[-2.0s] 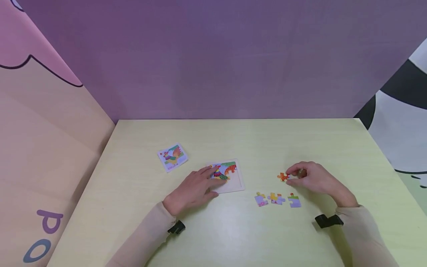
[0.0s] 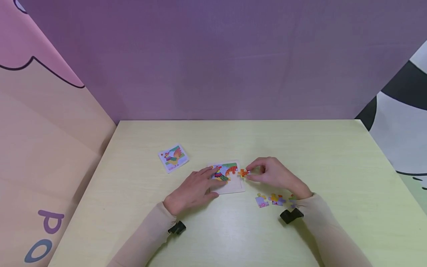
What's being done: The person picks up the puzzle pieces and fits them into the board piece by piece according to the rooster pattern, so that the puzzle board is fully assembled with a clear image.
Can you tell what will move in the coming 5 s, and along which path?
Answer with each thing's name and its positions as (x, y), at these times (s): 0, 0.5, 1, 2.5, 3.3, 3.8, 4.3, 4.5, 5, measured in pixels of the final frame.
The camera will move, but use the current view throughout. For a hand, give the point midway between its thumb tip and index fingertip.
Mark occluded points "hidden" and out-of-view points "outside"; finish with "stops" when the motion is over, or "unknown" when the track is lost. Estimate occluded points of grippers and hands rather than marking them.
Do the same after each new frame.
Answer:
orange rooster tail puzzle piece: (244, 174) (235, 174) stops
left hand: (229, 187) (230, 187) (230, 186) (232, 183) (229, 181) (226, 180) stops
right hand: (254, 174) (245, 174) (243, 176) (243, 175) (272, 168) (277, 182) (268, 198) stops

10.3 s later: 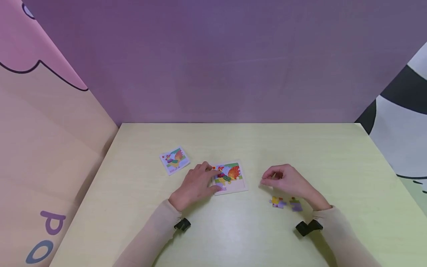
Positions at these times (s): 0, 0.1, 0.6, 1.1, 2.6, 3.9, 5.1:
yellow and lavender puzzle piece: (278, 202) (278, 202) (275, 197) (271, 183) (261, 184) (238, 183) (231, 185)
right hand: (268, 181) (275, 183) (285, 190) (280, 184) (271, 185) (249, 184) (241, 186)

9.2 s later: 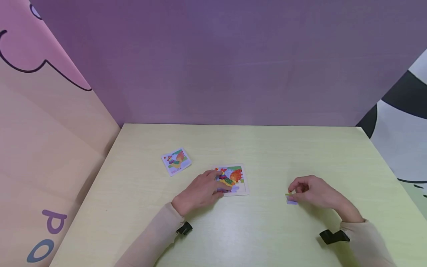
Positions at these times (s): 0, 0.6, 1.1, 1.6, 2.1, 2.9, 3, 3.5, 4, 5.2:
green and lavender corner puzzle piece: (292, 198) (289, 191) (283, 187) (276, 187) (268, 185) (253, 183) (251, 183) (242, 185) stops
right hand: (293, 193) (295, 192) (290, 188) (283, 188) (276, 186) (262, 183) (260, 184) (252, 184) (249, 187) (247, 184)

